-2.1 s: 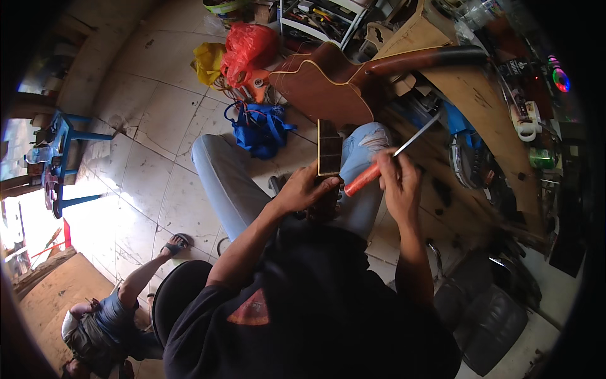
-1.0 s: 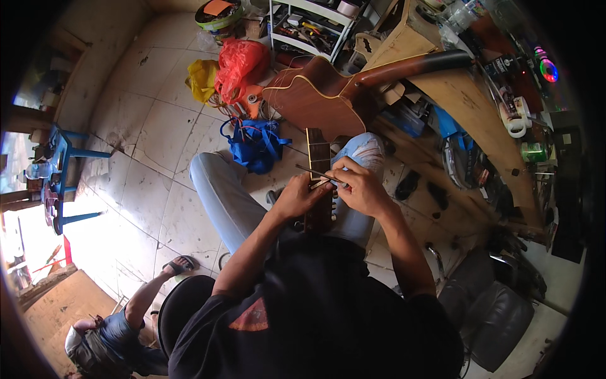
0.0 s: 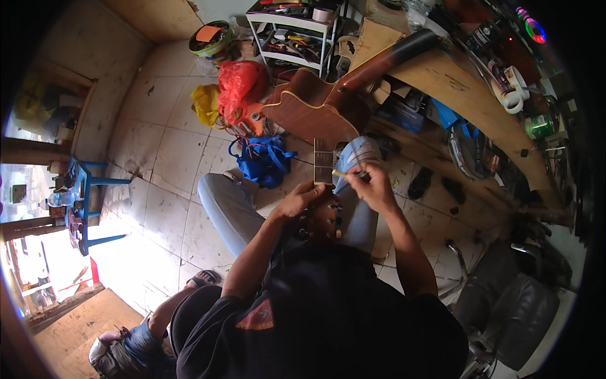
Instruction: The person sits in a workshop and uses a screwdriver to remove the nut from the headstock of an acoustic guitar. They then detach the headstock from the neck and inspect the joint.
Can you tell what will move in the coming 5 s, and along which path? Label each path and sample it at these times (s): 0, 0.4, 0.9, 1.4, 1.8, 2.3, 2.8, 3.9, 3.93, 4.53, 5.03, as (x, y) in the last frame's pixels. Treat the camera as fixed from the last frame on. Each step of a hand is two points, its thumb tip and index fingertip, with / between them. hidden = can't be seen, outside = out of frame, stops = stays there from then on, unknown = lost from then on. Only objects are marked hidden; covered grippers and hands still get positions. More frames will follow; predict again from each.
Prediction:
red-handled screwdriver: (364, 176) (500, 142) hidden hidden (485, 31) (468, 36) (466, 43) hidden hidden hidden hidden
small cream guitar nut: (339, 174) (486, 113) hidden hidden hidden hidden hidden hidden hidden hidden hidden
broken guitar headstock with tuners: (323, 199) (316, 201) (322, 186) (316, 200) (307, 195) (300, 202) (291, 192) (127, 183) (126, 187) (141, 258) (155, 276)
brown acoustic guitar body with neck: (324, 102) (324, 102) (324, 102) (324, 102) (324, 102) (324, 102) (324, 102) (273, 122) (270, 123) (262, 160) (251, 167)
left hand: (325, 187)/(333, 189) (310, 188)/(319, 189) (321, 180)/(324, 189) (313, 185)/(319, 189) (304, 177)/(311, 181) (294, 183)/(305, 188) (281, 168)/(287, 167) (135, 185)/(129, 162) (132, 190)/(126, 168) (149, 250)/(148, 231) (161, 266)/(158, 249)
right hand: (350, 176)/(350, 176) (491, 123)/(488, 122) unknown

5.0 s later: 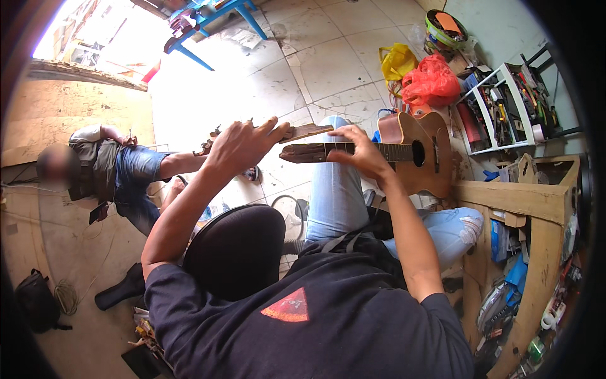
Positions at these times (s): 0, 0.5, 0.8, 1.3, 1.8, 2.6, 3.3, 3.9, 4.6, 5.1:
broken guitar headstock with tuners: (251, 139) (245, 129) (267, 108) (272, 95) (248, 134) (249, 155) (252, 156) (250, 157) (247, 160) (236, 153)
brown acoustic guitar body with neck: (409, 153) (417, 153) (423, 155) (416, 155) (416, 155) (414, 155) (414, 154) (417, 154) (416, 154) (421, 155)
left hand: (268, 138)/(284, 122) (273, 142)/(286, 119) (295, 152)/(291, 147) (209, 102)/(242, 95) (202, 124)/(220, 116) (212, 165)/(219, 142) (211, 165)/(216, 141) (210, 167)/(216, 144) (214, 150)/(206, 130) (306, 164)/(294, 151)
right hand: (330, 156)/(333, 133) (332, 142)/(323, 134) (344, 134)/(339, 123) (354, 133)/(353, 120) (330, 150)/(327, 142) (338, 160)/(331, 134) (339, 156)/(327, 135) (326, 146)/(323, 140) (302, 156)/(305, 150) (306, 149)/(306, 144)

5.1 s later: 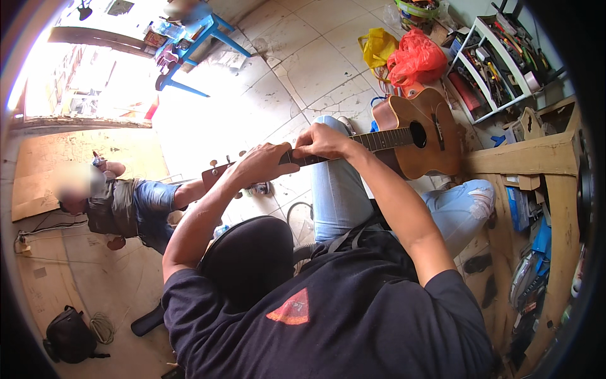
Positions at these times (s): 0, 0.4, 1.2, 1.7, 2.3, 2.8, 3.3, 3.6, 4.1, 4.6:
broken guitar headstock with tuners: (232, 172) (229, 174) (220, 174) (218, 179) stops
brown acoustic guitar body with neck: (409, 136) (411, 136) (413, 150) stops
left hand: (298, 170)/(286, 160) (298, 169)/(286, 159) (293, 177)/(300, 153) (293, 185)/(294, 157) (294, 185)/(295, 156) (297, 188)/(300, 159) (296, 186)/(299, 161) (296, 188)/(300, 161) (298, 187)/(288, 169) (300, 190)/(286, 173)
right hand: (296, 156)/(297, 150) (364, 148)/(356, 131) (358, 154)/(356, 148) (359, 158)/(355, 154) (357, 159)/(354, 154) (357, 159)/(354, 155) (357, 161)/(355, 158) (357, 162)/(356, 158) (359, 163)/(354, 157) (329, 162)/(335, 152)

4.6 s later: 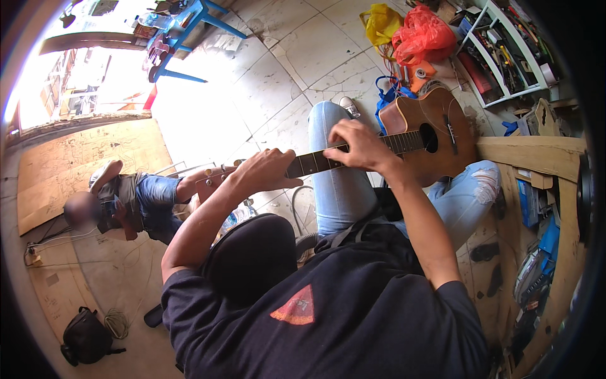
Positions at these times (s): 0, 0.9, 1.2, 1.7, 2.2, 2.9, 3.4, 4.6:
broken guitar headstock with tuners: (216, 179) (236, 189) (239, 188) (231, 174) (197, 35) hidden hidden hidden
brown acoustic guitar body with neck: (419, 140) (422, 142) (423, 143) (424, 142) (442, 141) (479, 146) (488, 142) (494, 160)
left hand: (300, 184)/(285, 166) (299, 170)/(289, 176) (299, 167)/(286, 175) (306, 156)/(286, 164) (365, 72)/(324, 67) (516, 73)/(502, 42) (521, 51)/(512, 34) unknown
right hand: (329, 154)/(336, 141) (334, 145)/(330, 136) (331, 174)/(324, 141) (319, 168)/(310, 135) (360, 85)/(360, 44) (492, 64)/(507, 56) (521, 81)/(534, 72) unknown

